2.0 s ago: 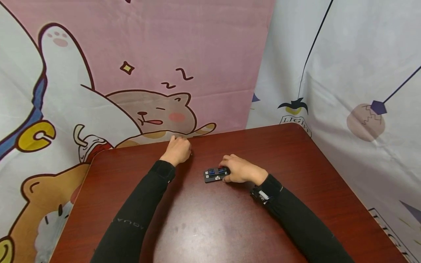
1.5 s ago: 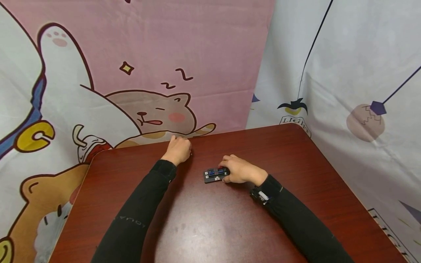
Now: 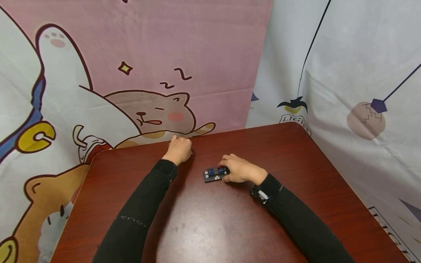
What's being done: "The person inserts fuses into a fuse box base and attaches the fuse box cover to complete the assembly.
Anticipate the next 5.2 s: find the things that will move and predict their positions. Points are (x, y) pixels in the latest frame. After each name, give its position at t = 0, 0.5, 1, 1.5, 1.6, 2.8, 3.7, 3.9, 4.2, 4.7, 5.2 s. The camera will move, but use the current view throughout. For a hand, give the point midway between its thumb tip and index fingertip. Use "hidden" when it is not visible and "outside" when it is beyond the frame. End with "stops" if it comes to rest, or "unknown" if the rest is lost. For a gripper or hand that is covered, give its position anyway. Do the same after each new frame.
small glass fuse: hidden hidden hidden (211, 163) (211, 165) (214, 170) stops
left hand: (187, 153) (189, 152) (199, 152) (207, 161) (207, 162) (209, 170) (210, 171) (210, 171) (210, 171) (210, 171) (198, 158)

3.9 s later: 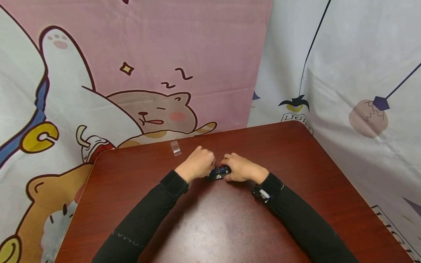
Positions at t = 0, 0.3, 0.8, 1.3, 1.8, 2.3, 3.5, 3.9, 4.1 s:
clear plastic fuse box cover: (176, 148) (176, 148) (176, 148) (176, 148) (176, 145) (176, 146) (185, 144) (196, 147) (203, 150)
left hand: (211, 170) (211, 170) (211, 170) (200, 157) (176, 151) (175, 155) (180, 150) (190, 151) (196, 153)

